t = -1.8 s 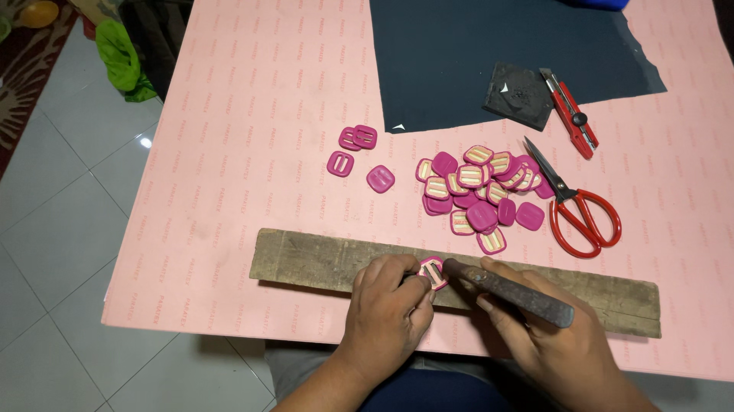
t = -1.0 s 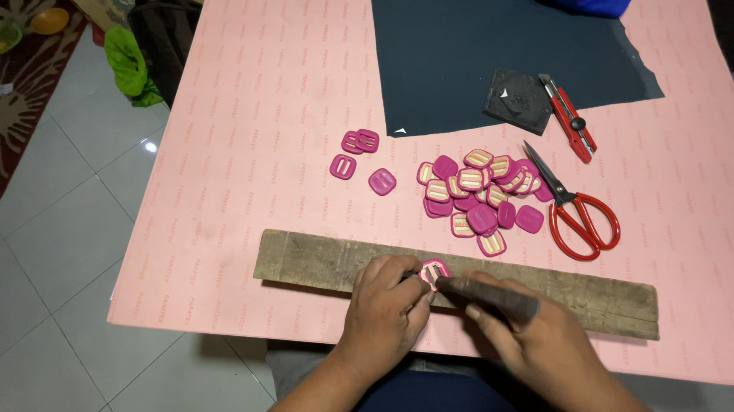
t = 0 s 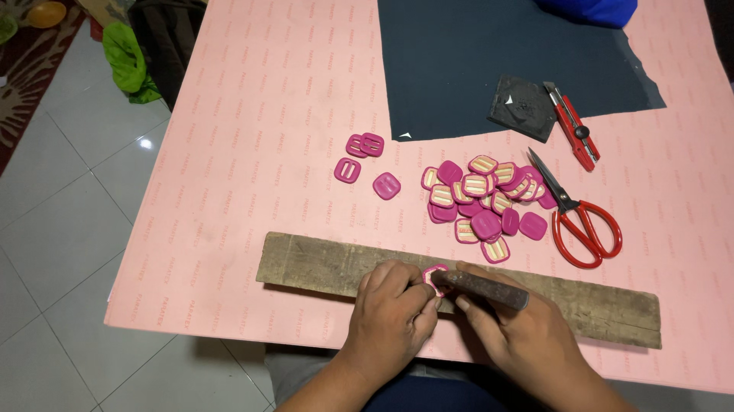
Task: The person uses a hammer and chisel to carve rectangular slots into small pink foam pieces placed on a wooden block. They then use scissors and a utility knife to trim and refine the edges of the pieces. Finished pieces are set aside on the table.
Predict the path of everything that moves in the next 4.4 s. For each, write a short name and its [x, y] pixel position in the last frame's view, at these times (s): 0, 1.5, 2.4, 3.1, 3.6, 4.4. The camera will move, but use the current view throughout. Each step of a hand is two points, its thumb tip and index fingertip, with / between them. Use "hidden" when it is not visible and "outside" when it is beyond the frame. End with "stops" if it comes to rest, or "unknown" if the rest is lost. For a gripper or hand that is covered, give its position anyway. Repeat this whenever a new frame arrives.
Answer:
hammer with wooden handle: [482, 288] [482, 282] [501, 340] [497, 370] [496, 384] [503, 350]
pink slotted buckle piece: [436, 280] [362, 154] stops
pink slotted buckle piece: [387, 185] [387, 185] [429, 282] [449, 306] [456, 330] [448, 302]
left hand: [435, 304]/[431, 294] [391, 194]/[381, 179] [416, 282]/[414, 278] [435, 309]/[435, 307] [436, 326]/[437, 330] [440, 306]/[445, 297]
right hand: [463, 305]/[462, 272] [482, 294]/[488, 260] [486, 348]/[486, 323] [472, 351]/[473, 323] [478, 374]/[478, 343] [483, 351]/[495, 311]

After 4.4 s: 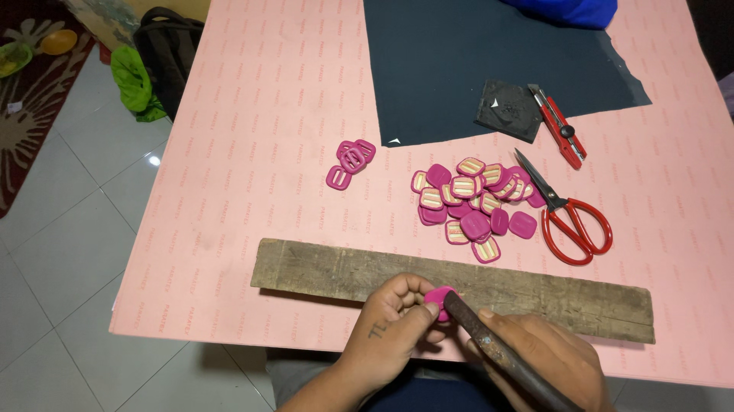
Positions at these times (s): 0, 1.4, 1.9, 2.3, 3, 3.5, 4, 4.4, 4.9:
hammer with wooden handle: [493, 348] [487, 377] [526, 275] [497, 257] [472, 265] [482, 293] [514, 294] [497, 282] [482, 264]
pink slotted buckle piece: [439, 302] [454, 325] [432, 282] [433, 281] [428, 278] [438, 277] [429, 293] [433, 288] [426, 279]
left hand: [432, 306]/[438, 298] [438, 317]/[436, 324] [434, 310]/[430, 294] [424, 299]/[424, 287] [425, 299]/[420, 275] [442, 307]/[429, 266] [422, 313]/[424, 272] [439, 309]/[434, 288] [435, 303]/[428, 290]
right hand: [474, 349]/[484, 309] [479, 372]/[478, 336] [520, 307]/[533, 273] [492, 281]/[488, 278] [465, 295]/[469, 284] [464, 319]/[462, 297] [506, 315]/[496, 305] [495, 305]/[483, 315] [481, 287]/[473, 302]

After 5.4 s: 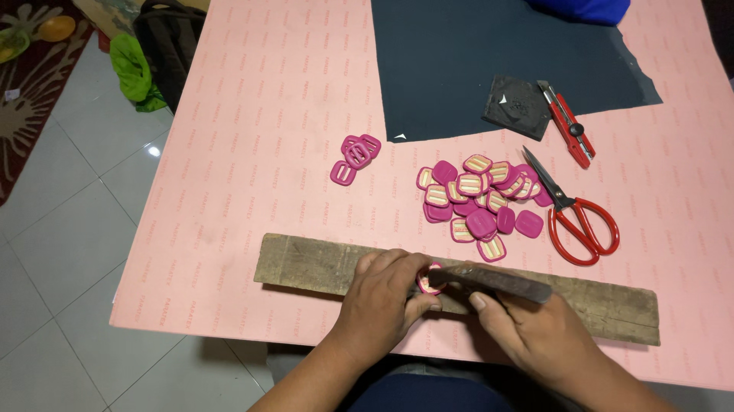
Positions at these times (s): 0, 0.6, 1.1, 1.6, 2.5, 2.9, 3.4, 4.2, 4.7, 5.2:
hammer with wooden handle: [491, 280] [556, 328] [493, 350] [511, 341] [479, 360] [489, 348] [502, 353] [491, 363] [491, 359] [477, 364]
pink slotted buckle piece: [430, 279] [431, 269] [449, 280] [452, 300] [454, 293] [456, 297] [443, 301] [442, 305] [452, 307] [452, 310]
left hand: [439, 305]/[425, 261] [417, 272]/[428, 265] [437, 289]/[441, 276] [440, 308]/[451, 295] [437, 302]/[448, 292] [439, 310]/[455, 280] [440, 310]/[445, 292] [439, 305]/[444, 291] [438, 308]/[440, 303] [437, 305]/[441, 303]
right hand: [477, 303]/[472, 282] [521, 348]/[517, 312] [482, 346]/[486, 300] [486, 350]/[475, 301] [465, 347]/[464, 302] [469, 352]/[470, 303] [474, 352]/[478, 306] [476, 357]/[479, 316] [470, 355]/[474, 313] [466, 347]/[473, 335]

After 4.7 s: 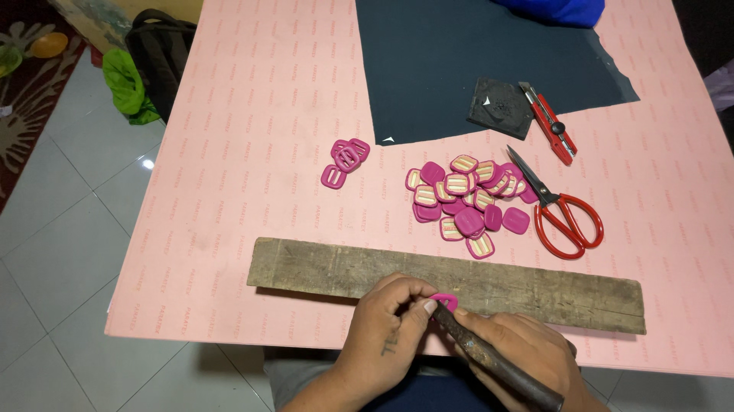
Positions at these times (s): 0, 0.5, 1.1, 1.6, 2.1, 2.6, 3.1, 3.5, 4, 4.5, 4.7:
hammer with wooden handle: [482, 353] [468, 358] [504, 283] [474, 316] [480, 300] [489, 306] [474, 311] [478, 296] [468, 280] [476, 274] [466, 287]
pink slotted buckle piece: [443, 303] [442, 306] [421, 283] stops
left hand: [428, 305]/[430, 300] [428, 302]/[432, 300] [423, 305]/[409, 280] [423, 302]/[409, 273] [418, 302]/[408, 278] [414, 302]/[409, 279] [413, 302]/[408, 278] [412, 302]/[411, 282] [427, 304]/[416, 290] stops
right hand: [462, 350]/[463, 308] [457, 343]/[464, 330] [478, 307]/[481, 287] [462, 334]/[454, 291] [469, 317]/[464, 279] [468, 324]/[464, 294] [467, 334]/[454, 293] [460, 311]/[457, 273] [450, 297]/[447, 273] [448, 289]/[449, 261] [448, 300]/[449, 263]

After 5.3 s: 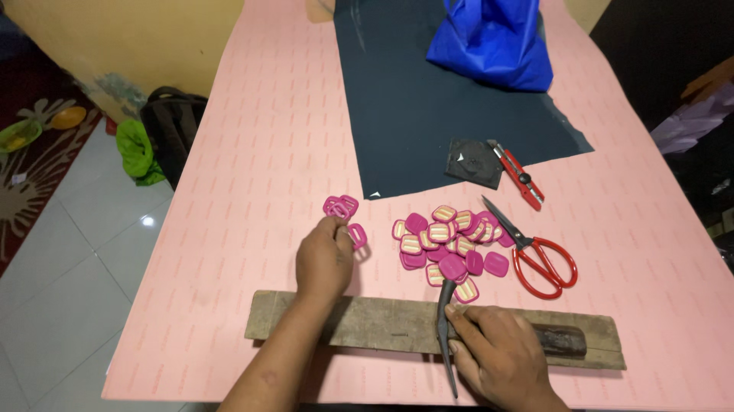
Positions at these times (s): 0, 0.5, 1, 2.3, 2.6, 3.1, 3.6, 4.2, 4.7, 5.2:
hammer with wooden handle: [450, 328] [460, 324] [470, 332] [481, 286] [471, 268] [501, 297] stops
red-handled scissors: [528, 246] [528, 246] [528, 246] [528, 246] [528, 246] [527, 244] [534, 306] [458, 375] [458, 377] [456, 381]
pink uncut buckle piece: [411, 244] [414, 247] [408, 280] [385, 289] [382, 296] [378, 292] [386, 294] [395, 305] [397, 314] [396, 318]
left hand: [343, 229]/[343, 224] [415, 256]/[415, 238] [397, 278]/[397, 269] [381, 291]/[382, 272] [378, 300]/[383, 281] [375, 297]/[370, 269] [380, 295]/[380, 278] [382, 299]/[390, 286] [384, 309]/[395, 298] [384, 310]/[397, 304]
right hand: [454, 343]/[451, 308] [450, 343]/[451, 308] [450, 348]/[452, 315] [473, 307]/[481, 264] [465, 289]/[471, 256] [526, 270]/[546, 245] [538, 335]/[535, 297] [495, 395]/[455, 384] outside/[460, 408] outside

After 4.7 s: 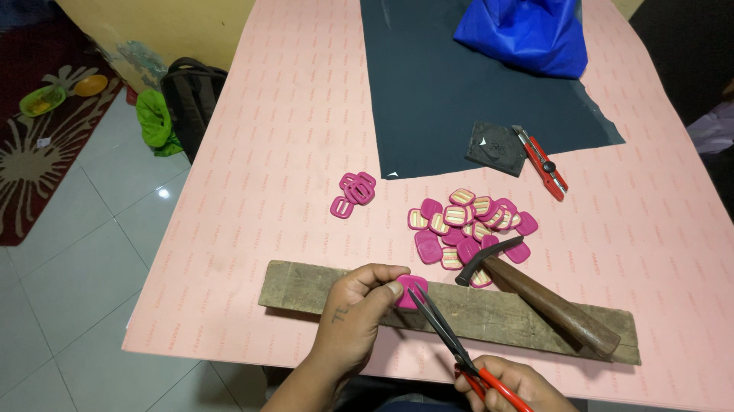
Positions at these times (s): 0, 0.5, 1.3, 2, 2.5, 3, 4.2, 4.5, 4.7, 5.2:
red-handled scissors: [464, 359] [461, 363] [466, 366] [465, 367] [462, 364] [459, 367] [465, 376] [463, 373] [456, 368] [456, 370]
pink uncut buckle piece: [411, 291] [409, 295] [416, 284] [412, 290] [408, 293] [405, 299] [393, 291] [401, 296] stops
left hand: [396, 286]/[408, 277] [396, 288]/[409, 283] [409, 291]/[411, 276] [390, 270]/[406, 281] [393, 271]/[406, 289] [392, 274]/[404, 295] [391, 291]/[395, 279] [398, 301]/[403, 282] [403, 305]/[405, 295] [397, 301]/[395, 269]
right hand: [488, 395]/[463, 390] [476, 404]/[467, 395] [498, 397]/[454, 386] [495, 390]/[453, 384] [474, 398]/[464, 394] [470, 407]/[466, 394] outside/[466, 396] outside/[466, 386] outside/[464, 379] outside/[463, 368]

